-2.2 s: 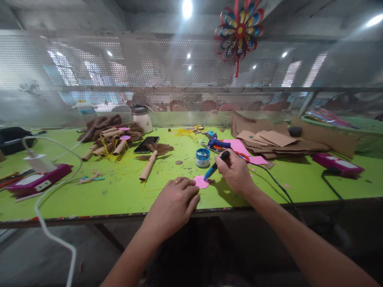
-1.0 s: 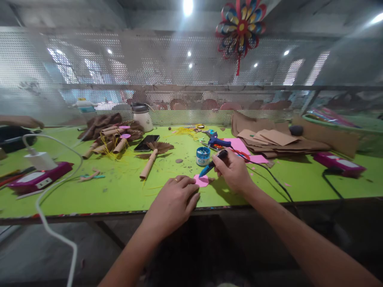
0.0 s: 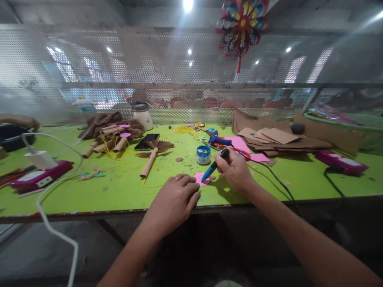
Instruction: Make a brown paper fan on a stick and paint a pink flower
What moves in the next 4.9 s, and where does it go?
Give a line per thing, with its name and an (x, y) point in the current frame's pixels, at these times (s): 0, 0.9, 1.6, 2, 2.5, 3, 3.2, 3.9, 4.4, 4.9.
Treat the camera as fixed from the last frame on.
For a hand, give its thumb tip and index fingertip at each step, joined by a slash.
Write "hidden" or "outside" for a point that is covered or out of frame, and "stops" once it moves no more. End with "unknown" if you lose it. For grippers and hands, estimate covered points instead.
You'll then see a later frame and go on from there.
blue and black pen: (215, 165) (210, 140) (212, 138) (219, 158) (213, 164) (213, 165) (214, 165) (217, 163) stops
right hand: (215, 156)/(221, 161) (208, 132)/(214, 137) (212, 129)/(217, 136) (222, 147)/(227, 154) (214, 156)/(219, 161) (214, 157)/(219, 163) (215, 157)/(219, 162) (219, 155)/(222, 158) (219, 156)/(223, 160) (219, 158)/(223, 161)

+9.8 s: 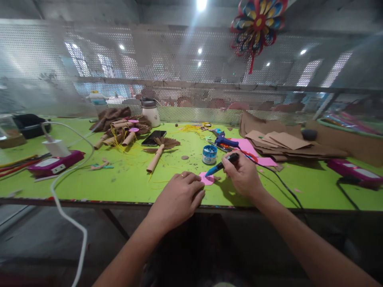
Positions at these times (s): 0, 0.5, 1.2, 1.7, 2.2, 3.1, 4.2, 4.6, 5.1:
blue and black pen: (222, 165) (221, 165) (221, 166) (227, 163) (223, 165) (224, 164) (222, 135) (213, 140) (218, 140)
right hand: (223, 159)/(225, 162) (222, 160)/(224, 163) (222, 160)/(224, 163) (228, 157)/(230, 160) (224, 160)/(226, 163) (226, 158)/(228, 161) (225, 126)/(230, 133) (212, 136)/(216, 141) (217, 135)/(221, 139)

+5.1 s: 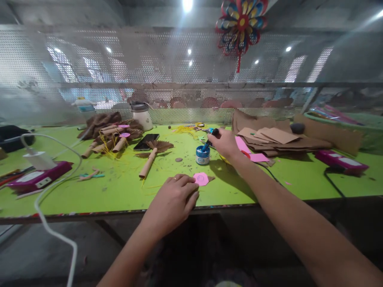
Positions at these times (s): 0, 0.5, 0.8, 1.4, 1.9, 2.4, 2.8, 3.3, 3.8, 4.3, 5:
blue and black pen: (210, 140) (222, 150) (218, 160) (214, 164) (214, 164) (217, 162) (214, 164) stops
right hand: (209, 135)/(213, 140) (226, 138)/(229, 146) (220, 151)/(223, 157) (214, 156)/(220, 161) (214, 158)/(220, 163) (218, 155)/(222, 159) (214, 158)/(219, 162) (211, 159)/(217, 163) (212, 159)/(217, 162) (217, 156)/(221, 161) (213, 159)/(219, 164)

